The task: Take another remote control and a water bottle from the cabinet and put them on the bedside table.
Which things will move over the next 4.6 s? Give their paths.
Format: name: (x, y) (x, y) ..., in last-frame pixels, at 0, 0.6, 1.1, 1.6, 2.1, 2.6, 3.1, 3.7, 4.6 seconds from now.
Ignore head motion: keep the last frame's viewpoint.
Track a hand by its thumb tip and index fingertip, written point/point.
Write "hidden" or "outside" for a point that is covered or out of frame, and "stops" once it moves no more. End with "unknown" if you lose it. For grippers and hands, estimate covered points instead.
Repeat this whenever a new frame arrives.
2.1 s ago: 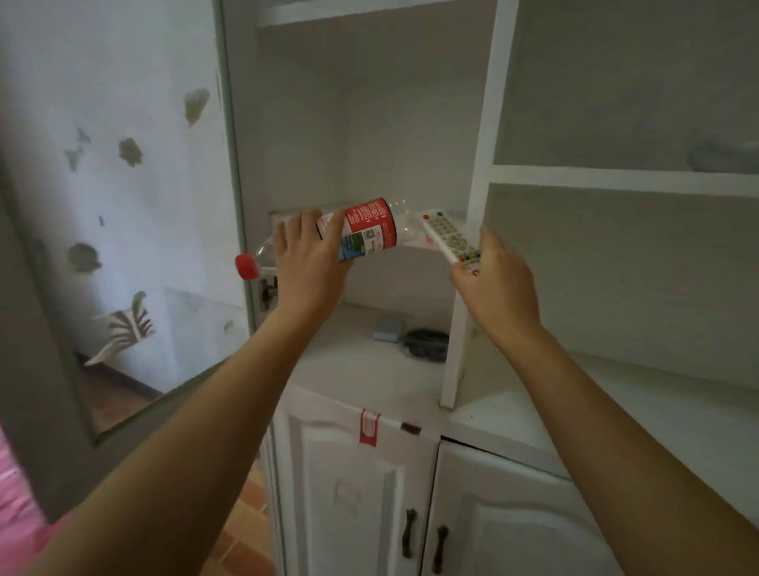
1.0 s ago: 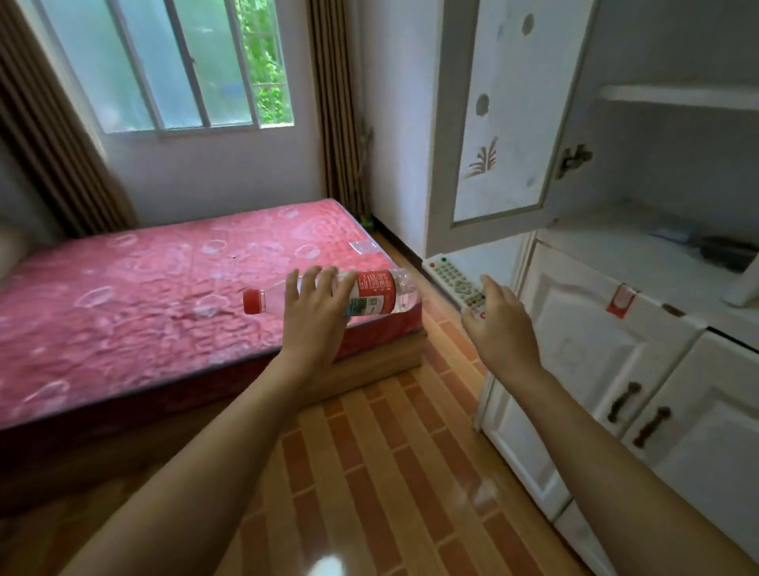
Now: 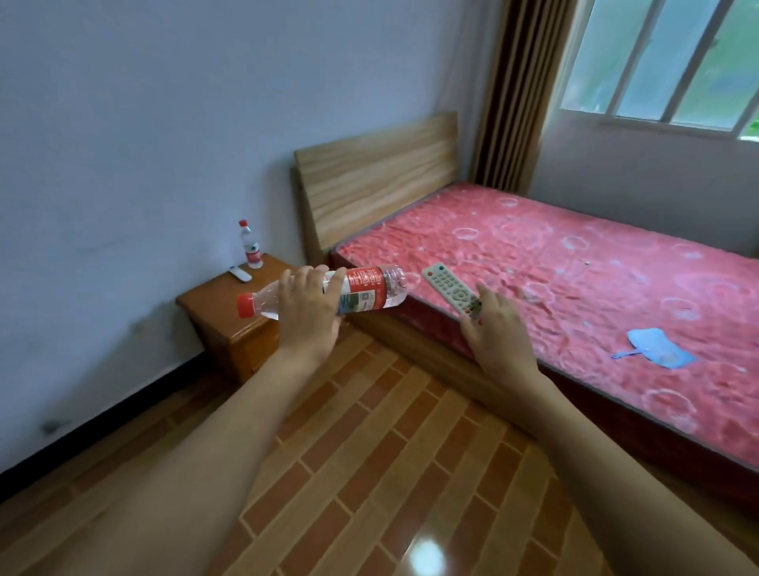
clear water bottle with red cap: (334, 292) (248, 289) (228, 236) (223, 208) (193, 215) (178, 230) (185, 255) (184, 270) (187, 268)
white remote with colored buttons: (454, 292) (354, 274) (312, 233) (289, 208) (255, 216) (233, 233) (233, 259) (230, 279) (231, 289)
left hand: (333, 318)/(334, 274) (260, 304)/(251, 269) (238, 255)/(228, 229) (227, 228)/(218, 207) (198, 235)/(188, 219) (183, 245)/(182, 234) (191, 266)/(187, 259) (193, 281)/(186, 269) (196, 278)/(194, 269)
right hand: (464, 312)/(478, 282) (363, 284)/(371, 260) (316, 235)/(323, 218) (296, 207)/(297, 196) (260, 211)/(260, 203) (237, 229)/(238, 223) (236, 254)/(238, 249) (229, 273)/(233, 271) (233, 277)/(234, 275)

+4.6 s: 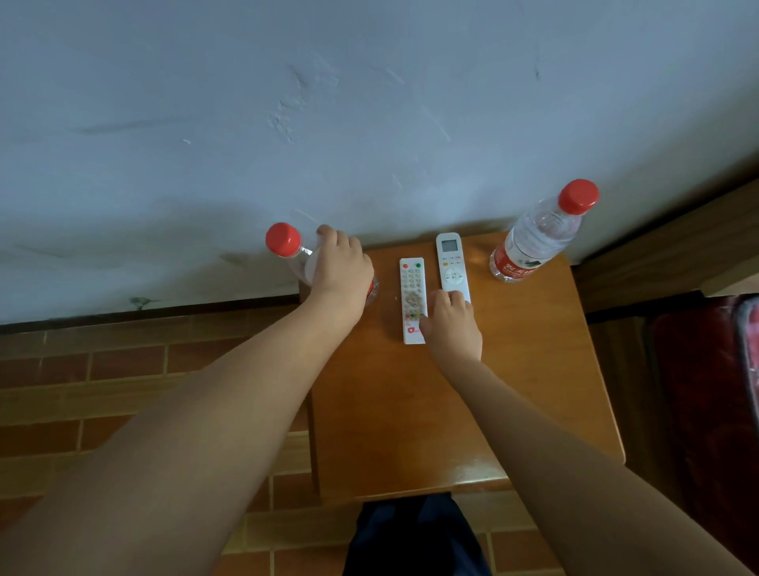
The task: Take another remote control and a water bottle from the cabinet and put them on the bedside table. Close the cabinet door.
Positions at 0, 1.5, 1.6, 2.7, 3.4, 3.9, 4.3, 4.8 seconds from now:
clear water bottle with red cap: (323, 266) (357, 271) (356, 267) hidden hidden hidden hidden hidden
left hand: (337, 292)/(350, 246) (352, 230)/(337, 212) (348, 225)/(333, 205) unknown
right hand: (426, 314)/(433, 297) (501, 302)/(506, 272) (497, 304)/(504, 273) unknown

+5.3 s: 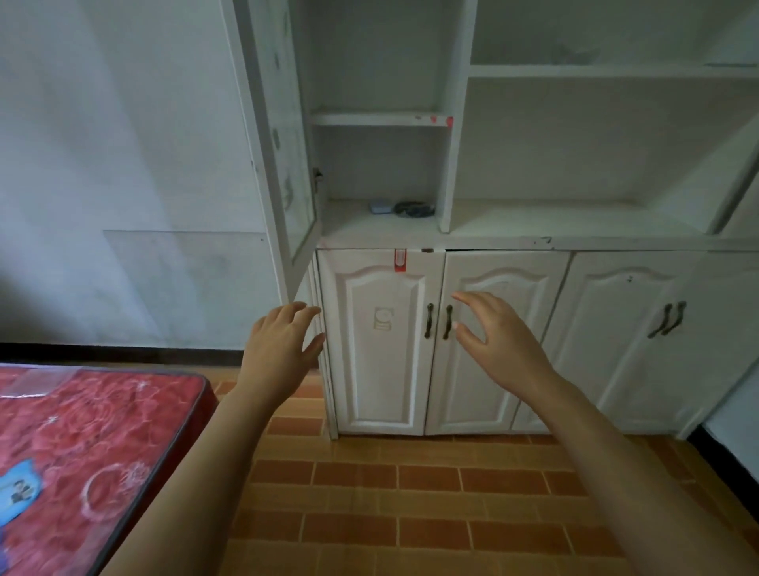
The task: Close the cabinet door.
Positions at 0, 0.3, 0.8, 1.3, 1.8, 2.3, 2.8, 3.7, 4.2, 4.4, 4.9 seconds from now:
white cabinet door with glass panel and stickers: (277, 137) (277, 137) (277, 137) (273, 138) (308, 140) (363, 142) (412, 137) (405, 136) (403, 126) (406, 123) (400, 120)
left hand: (324, 333)/(318, 305) (317, 307)/(305, 285) (282, 279)/(255, 253) (281, 240)/(261, 230) (328, 234)/(304, 226) (395, 229)/(376, 206) (460, 206)/(427, 179) (456, 200)/(435, 172) (454, 196)/(436, 168) (451, 185)/(439, 163) (437, 200)/(437, 165)
right hand: (453, 319)/(449, 284) (433, 265)/(422, 241) (383, 255)/(370, 238) (385, 245)/(375, 228) (413, 238)/(401, 222) (445, 229)/(430, 215) (461, 228)/(449, 214) (469, 236)/(457, 224) (470, 231)/(458, 221) (466, 227)/(457, 217) (447, 209)/(452, 186)

